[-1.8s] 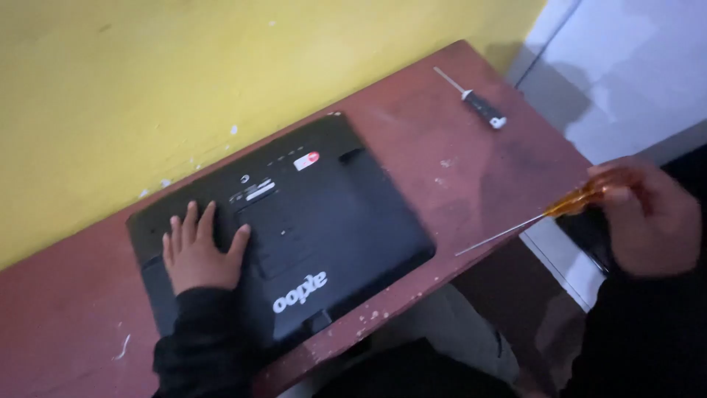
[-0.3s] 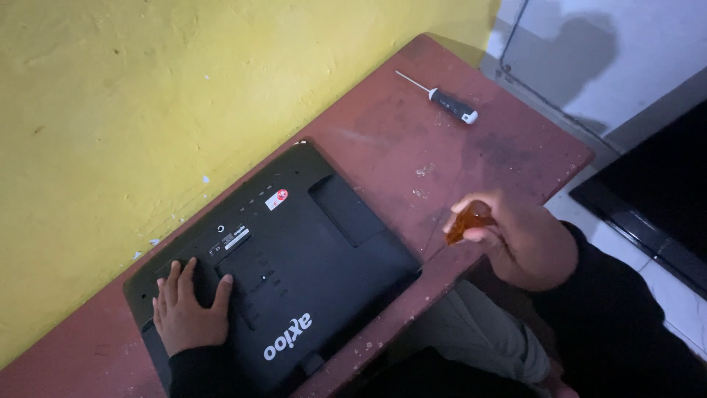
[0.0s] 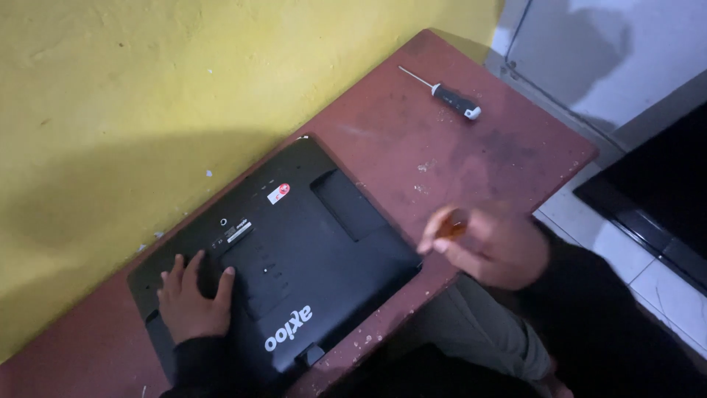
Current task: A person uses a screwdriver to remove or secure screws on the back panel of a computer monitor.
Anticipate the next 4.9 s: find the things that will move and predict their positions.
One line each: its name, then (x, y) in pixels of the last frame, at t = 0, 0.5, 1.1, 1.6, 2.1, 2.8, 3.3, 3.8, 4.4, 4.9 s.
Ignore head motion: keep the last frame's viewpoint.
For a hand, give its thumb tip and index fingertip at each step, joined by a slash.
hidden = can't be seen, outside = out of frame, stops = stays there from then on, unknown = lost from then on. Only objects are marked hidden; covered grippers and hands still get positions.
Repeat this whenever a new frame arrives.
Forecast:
orange-handled screwdriver: (446, 230) (428, 253) (406, 249) (408, 243) (412, 255) (411, 242) (416, 241) (423, 235) (420, 230) (436, 223)
left hand: (228, 270)/(200, 254) (411, 269)/(437, 258) (422, 256)/(416, 260) (418, 246)/(417, 268) (405, 252)/(414, 263) (426, 260)/(413, 252) (436, 260)/(424, 246) (429, 257)/(431, 259) (418, 261)/(416, 255) (409, 258)/(408, 246)
right hand: (439, 241)/(424, 244) (434, 268)/(401, 249) (408, 270)/(413, 257) (398, 252)/(417, 223) (419, 253)/(400, 257) (403, 252)/(401, 255) (405, 255)/(416, 261) (412, 251)/(403, 248) (410, 249)/(401, 243) (423, 240)/(412, 234)

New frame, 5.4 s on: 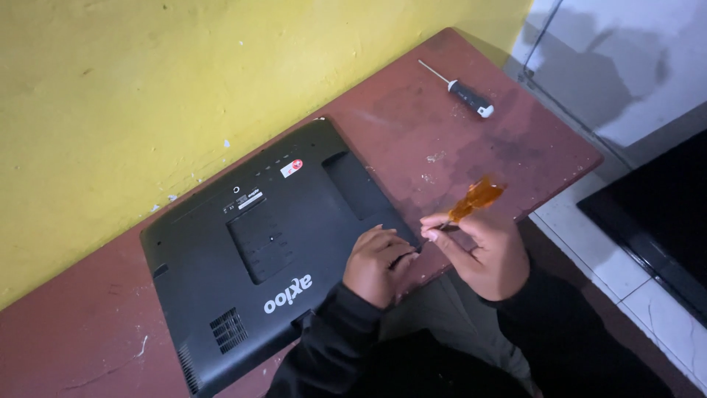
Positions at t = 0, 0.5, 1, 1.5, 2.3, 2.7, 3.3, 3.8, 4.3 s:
orange-handled screwdriver: (462, 210) (610, 198) (583, 214) (375, 281) (340, 310) (329, 292) (270, 304) (269, 304) (308, 289)
left hand: (415, 256)/(413, 247) (463, 213)/(452, 214) (374, 279)/(360, 244) (291, 351)/(255, 310) (288, 345)/(251, 314) (276, 339)/(263, 293) (278, 310)/(278, 286) (287, 305)/(275, 294) (320, 301)/(314, 296)
right hand: (434, 229)/(425, 222) (543, 206)/(540, 205) (536, 213)/(519, 218) (361, 289)/(365, 279) (330, 316)/(326, 306) (321, 304)/(323, 302) (298, 352)/(270, 304) (257, 319)/(246, 317) (302, 310)/(294, 255)

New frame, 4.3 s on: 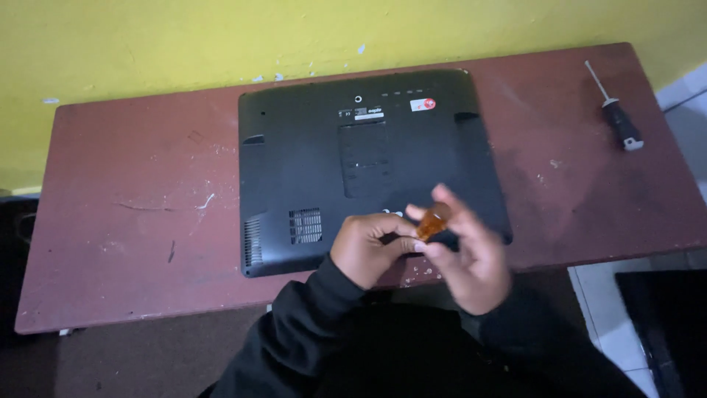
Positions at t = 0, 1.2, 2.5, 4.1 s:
orange-handled screwdriver: (428, 228) (432, 232) (491, 225) (599, 217)
left hand: (425, 245)/(423, 238) (412, 250)/(420, 251) (395, 262)/(392, 243) (261, 260)/(256, 251)
right hand: (425, 245)/(437, 190) (406, 244)/(407, 233) (442, 244)/(442, 221) (579, 229)/(583, 241)

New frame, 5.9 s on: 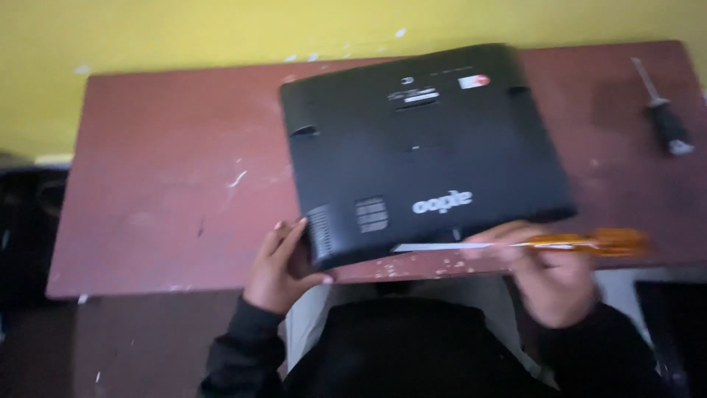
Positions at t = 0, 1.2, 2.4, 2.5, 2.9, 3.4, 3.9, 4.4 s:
orange-handled screwdriver: (536, 243) (328, 244) (320, 233) (330, 233) (316, 233) (323, 225) (318, 235) (309, 246)
left hand: (330, 280)/(304, 221) (326, 263)/(327, 250) (328, 258)/(322, 256) (330, 259)/(324, 257) (328, 260)/(317, 254) (329, 262)/(318, 255) (330, 258)/(327, 252) (332, 263)/(325, 257)
right hand: (511, 251)/(495, 250) (304, 258)/(311, 250) (288, 264)/(295, 240) (291, 256)/(299, 229) (289, 257)/(273, 246) (293, 250)/(296, 247) (284, 262)/(292, 245) (270, 269)/(272, 265)

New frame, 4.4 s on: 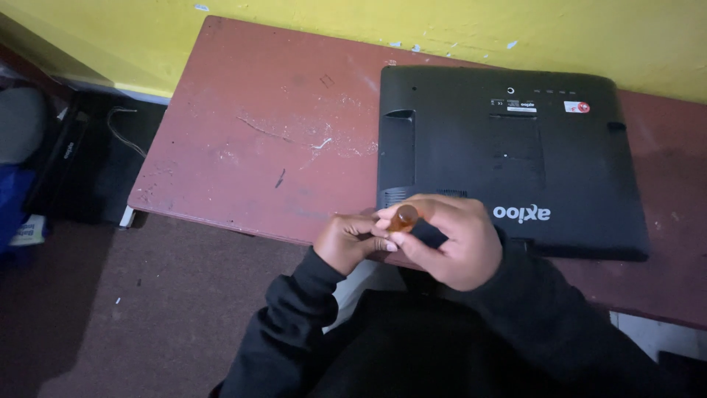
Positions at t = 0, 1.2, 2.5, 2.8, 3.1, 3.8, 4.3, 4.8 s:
orange-handled screwdriver: (401, 221) (402, 216) (420, 209) (422, 204) (404, 223) (416, 219) (397, 203) (404, 220)
left hand: (402, 246)/(395, 238) (403, 236)/(394, 231) (360, 208)/(368, 208) (361, 207)/(370, 208) (380, 233)/(387, 219) (394, 238)/(400, 236) (396, 235)/(394, 230) (395, 238)/(393, 238)
right hand: (388, 227)/(389, 224) (383, 228)/(382, 221) (401, 221)/(388, 225) (399, 217)/(388, 221) (390, 228)/(386, 234) (394, 222)/(409, 199) (400, 213)/(382, 170) (384, 226)/(391, 195)

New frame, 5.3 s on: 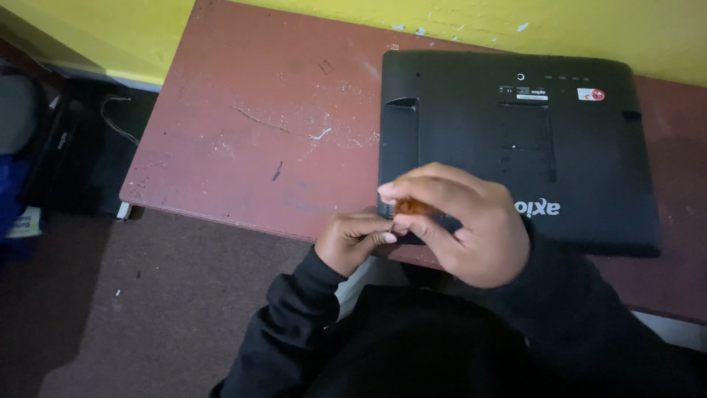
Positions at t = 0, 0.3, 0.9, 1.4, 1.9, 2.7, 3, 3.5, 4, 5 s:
orange-handled screwdriver: (409, 208) (401, 213) (401, 200) (418, 209) (448, 195) (436, 214) (428, 240) (398, 217) (404, 201) (403, 214)
left hand: (394, 235)/(404, 226) (397, 238)/(399, 228) (403, 235)/(393, 230) (402, 246)/(390, 218) (341, 194)/(351, 183) (353, 202)/(364, 194) (393, 232)/(394, 232) (393, 235)/(393, 229) (365, 217)/(387, 189) (403, 224)/(384, 221)
right hand: (397, 212)/(386, 194) (411, 216)/(391, 222) (379, 218)/(385, 218) (398, 220)/(388, 221) (417, 205)/(400, 211) (405, 220)/(396, 230) (392, 228)/(388, 231) (395, 222)/(385, 174) (420, 202)/(414, 185) (381, 226)/(383, 201)

